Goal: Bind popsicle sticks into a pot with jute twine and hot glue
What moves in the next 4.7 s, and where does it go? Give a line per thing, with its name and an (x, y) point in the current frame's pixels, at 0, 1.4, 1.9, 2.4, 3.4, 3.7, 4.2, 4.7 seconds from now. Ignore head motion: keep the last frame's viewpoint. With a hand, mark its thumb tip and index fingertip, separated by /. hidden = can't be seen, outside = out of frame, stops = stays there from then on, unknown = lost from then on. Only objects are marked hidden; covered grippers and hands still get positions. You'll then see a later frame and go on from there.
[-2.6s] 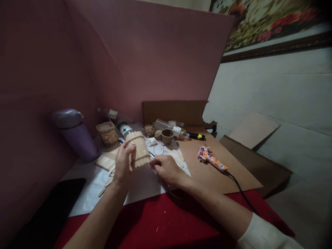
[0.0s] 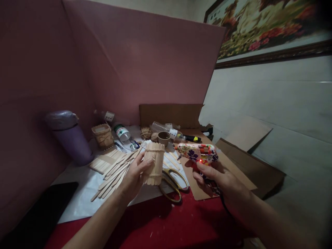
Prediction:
popsicle stick pot with twine bands: (154, 164) (156, 166) (156, 166) (156, 167) (157, 166) (157, 167) (158, 167) (132, 146)
floral hot glue gun: (199, 154) (182, 164) (183, 164) (184, 162) (185, 162) (188, 161) (199, 152) (202, 159)
left hand: (153, 158)/(155, 151) (155, 162)/(156, 151) (155, 162)/(156, 151) (156, 162)/(157, 150) (155, 161)/(158, 151) (155, 162)/(157, 152) (156, 161)/(158, 153) (128, 144)/(131, 138)
right hand: (196, 162)/(198, 179) (178, 174)/(181, 186) (178, 173)/(174, 178) (179, 171)/(181, 183) (179, 171)/(185, 184) (181, 169)/(191, 189) (194, 158)/(196, 176) (205, 163)/(208, 161)

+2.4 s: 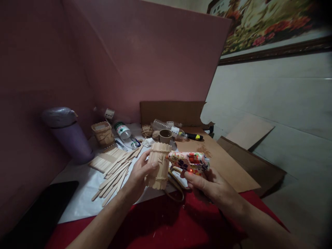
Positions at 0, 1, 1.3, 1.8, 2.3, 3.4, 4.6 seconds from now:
popsicle stick pot with twine bands: (159, 166) (159, 166) (160, 166) (160, 166) (134, 145) (131, 147) (159, 166)
floral hot glue gun: (190, 163) (191, 162) (194, 161) (205, 152) (205, 157) (212, 162) (212, 162)
left hand: (159, 161)/(159, 149) (158, 160)/(160, 150) (158, 161)/(160, 151) (159, 160)/(161, 151) (129, 143)/(132, 137) (129, 144)/(130, 140) (159, 160)/(161, 155)
right hand: (184, 172)/(185, 183) (184, 171)/(190, 185) (186, 169)/(196, 190) (199, 158)/(201, 176) (207, 161)/(210, 160) (155, 153)/(153, 154) (171, 153)/(173, 155)

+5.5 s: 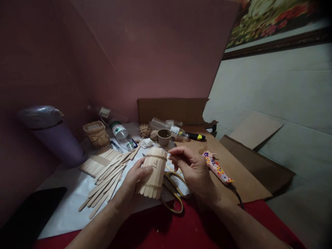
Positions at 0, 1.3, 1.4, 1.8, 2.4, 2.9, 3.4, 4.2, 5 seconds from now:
small wooden leaf piece: (169, 156) (171, 157) (170, 160) (169, 164) (167, 165) (167, 166) (167, 165) (166, 165) (162, 161)
left hand: (153, 166)/(156, 158) (157, 169)/(160, 162) (157, 169)/(160, 161) (159, 169)/(161, 161) (158, 170)/(161, 162) (158, 170)/(161, 162) (160, 170)/(160, 161) (160, 169)/(157, 158) (154, 165)/(158, 156)
right hand: (171, 157)/(169, 155) (173, 155)/(172, 159) (172, 157)/(172, 158) (169, 163)/(171, 161) (168, 164)/(170, 162) (168, 164)/(169, 162) (169, 163)/(169, 160) (170, 163)/(169, 162) (171, 163)/(164, 161)

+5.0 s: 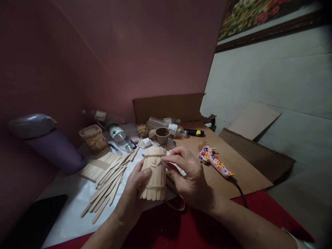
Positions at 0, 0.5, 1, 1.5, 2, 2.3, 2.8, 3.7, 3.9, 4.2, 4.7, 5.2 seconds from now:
popsicle stick pot with twine bands: (154, 174) (153, 173) (153, 173) (151, 170) (151, 170) (150, 167) (149, 160) (150, 163) (151, 163) (151, 162) (131, 155) (135, 157)
left hand: (152, 166)/(156, 156) (151, 166)/(153, 154) (151, 166)/(151, 154) (151, 165)/(150, 152) (152, 166)/(147, 151) (149, 164)/(147, 150) (155, 170)/(148, 148) (149, 161)/(136, 147) (152, 164)/(138, 147) (160, 168)/(147, 150) (145, 163)/(127, 146) (144, 169)/(124, 144)
right hand: (169, 162)/(161, 160) (166, 172)/(157, 162) (168, 172)/(157, 162) (168, 173)/(157, 160) (168, 176)/(155, 162) (170, 160)/(168, 161) (151, 182)/(153, 155) (152, 183)/(156, 157) (152, 181)/(156, 157) (153, 177)/(158, 154) (165, 156)/(165, 153) (167, 154)/(166, 156)

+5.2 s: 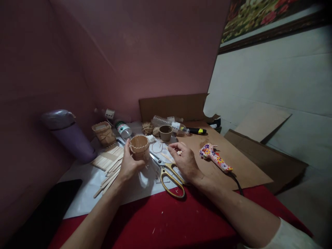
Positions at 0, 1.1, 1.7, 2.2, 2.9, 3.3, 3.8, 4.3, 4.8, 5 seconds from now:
left hand: (147, 160)/(131, 138) (147, 151)/(139, 135) (146, 149)/(133, 134) (146, 149)/(132, 134) (141, 147)/(126, 133) (151, 174)/(153, 178) (151, 175)/(155, 178) stops
right hand: (169, 147)/(168, 149) (167, 151)/(166, 156) (166, 151)/(165, 157) (167, 150)/(166, 155) (178, 139)/(176, 144) (176, 140)/(176, 145) (178, 138)/(177, 143) (183, 165)/(181, 167) (180, 160)/(178, 164) (181, 166)/(180, 171)

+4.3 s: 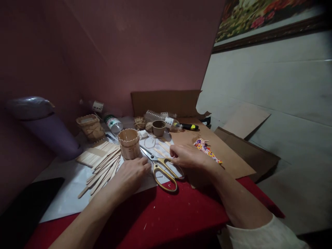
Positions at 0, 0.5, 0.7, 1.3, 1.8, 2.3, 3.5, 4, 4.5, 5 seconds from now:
gold-handled scissors: (161, 167) (161, 167) (161, 167) (161, 167) (161, 167) (161, 167) (176, 168) (159, 198) (158, 198) (162, 198)
small wooden stick sliver: hidden hidden hidden (156, 161) (153, 165) (155, 162) (146, 147) (146, 153) (148, 158) (149, 161)
left hand: (143, 169)/(148, 173) (142, 170)/(147, 173) (143, 169)/(148, 172) (153, 165)/(156, 162) (157, 160)/(154, 164) (158, 160)/(156, 165) (146, 153)/(145, 153) (149, 155)/(145, 157) (151, 157)/(148, 163) (153, 159)/(149, 166)
right hand: (176, 160)/(174, 162) (172, 155)/(170, 159) (174, 161)/(172, 165) (168, 166)/(166, 169) (155, 168)/(160, 170) (156, 167)/(162, 168) (175, 176)/(175, 160) (152, 207)/(162, 190) (154, 209)/(163, 195) (155, 212)/(162, 196)

